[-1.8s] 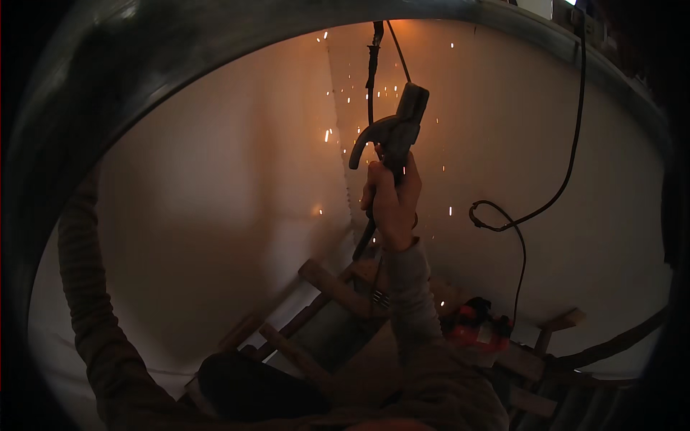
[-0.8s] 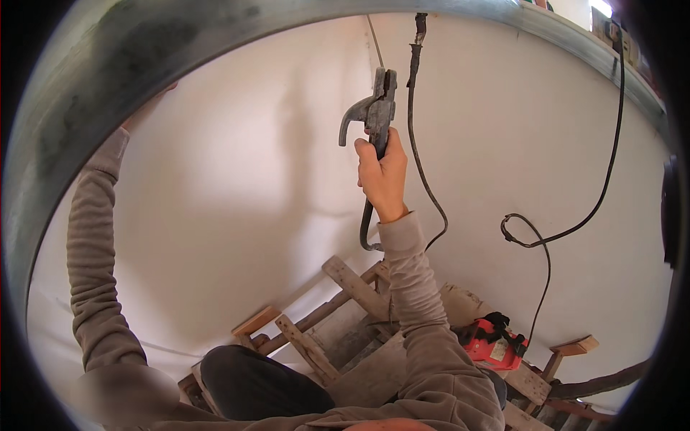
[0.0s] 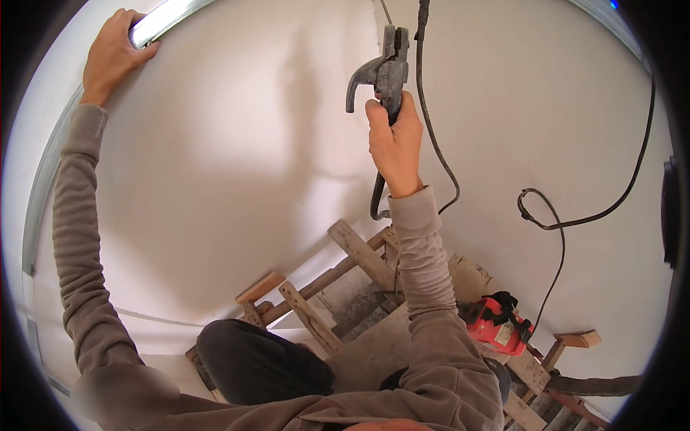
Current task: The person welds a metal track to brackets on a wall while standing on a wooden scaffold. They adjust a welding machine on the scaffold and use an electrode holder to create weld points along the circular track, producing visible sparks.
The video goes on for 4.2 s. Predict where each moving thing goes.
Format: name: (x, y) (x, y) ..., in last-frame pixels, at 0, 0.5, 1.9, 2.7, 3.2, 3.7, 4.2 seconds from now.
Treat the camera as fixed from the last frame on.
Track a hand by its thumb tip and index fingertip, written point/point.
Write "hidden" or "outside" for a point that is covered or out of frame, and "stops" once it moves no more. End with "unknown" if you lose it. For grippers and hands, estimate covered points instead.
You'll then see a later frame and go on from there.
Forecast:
grey electrode holder with welding rod: (390, 80) (381, 65) (377, 55) (376, 55) (375, 55) (354, 91) (376, 96)
left hand: (149, 36)/(141, 17) (160, 45)/(150, 29) (165, 42)/(147, 39) (165, 42)/(150, 39) (168, 43)/(155, 41) (165, 42)/(156, 28) (155, 44)/(146, 27)
right hand: (375, 101)/(381, 97) (372, 87)/(382, 80) (366, 76)/(376, 72) (365, 76)/(374, 72) (365, 76)/(372, 73) (340, 110)/(347, 107) (352, 125)/(362, 116)

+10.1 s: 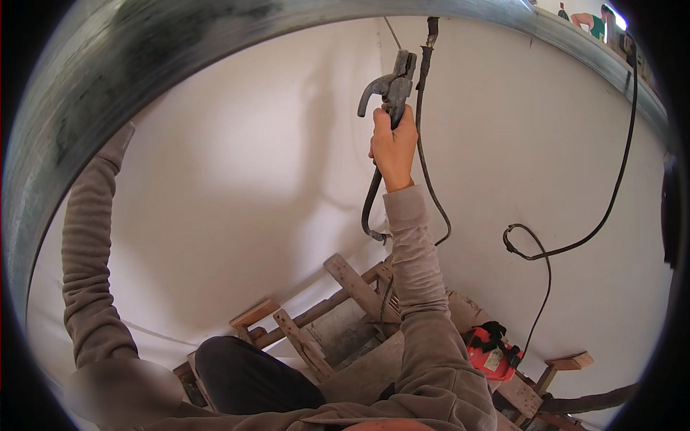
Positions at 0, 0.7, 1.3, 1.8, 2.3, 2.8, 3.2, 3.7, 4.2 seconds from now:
grey electrode holder with welding rod: (398, 93) (397, 92) (401, 98) (317, 205) (329, 270) (353, 305) stops
right hand: (380, 109)/(381, 112) (380, 110)/(381, 114) (381, 115)/(384, 116) (311, 233)/(329, 224) (348, 336)/(362, 318) (475, 342)/(477, 325) (473, 358)/(472, 334) (473, 358)/(469, 337) (463, 349)/(466, 322)

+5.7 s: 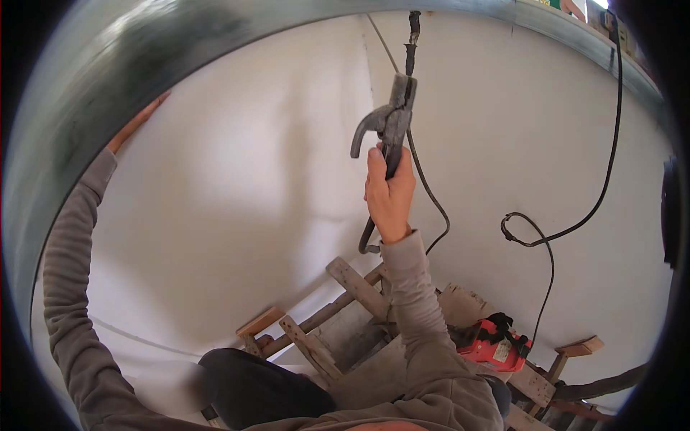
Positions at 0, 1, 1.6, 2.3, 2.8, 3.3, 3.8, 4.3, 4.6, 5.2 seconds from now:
grey electrode holder with welding rod: (395, 127) (389, 92) (385, 92) (387, 89) (369, 80) (367, 91) (369, 90) (364, 87) stops
right hand: (372, 151)/(378, 149) (374, 116)/(381, 115) (372, 115)/(380, 114) (376, 115)/(378, 116) (352, 108)/(361, 105) (355, 118)/(366, 109) (358, 117)/(369, 110) (355, 114)/(364, 108) (354, 121)/(358, 115) (351, 115)/(362, 107)

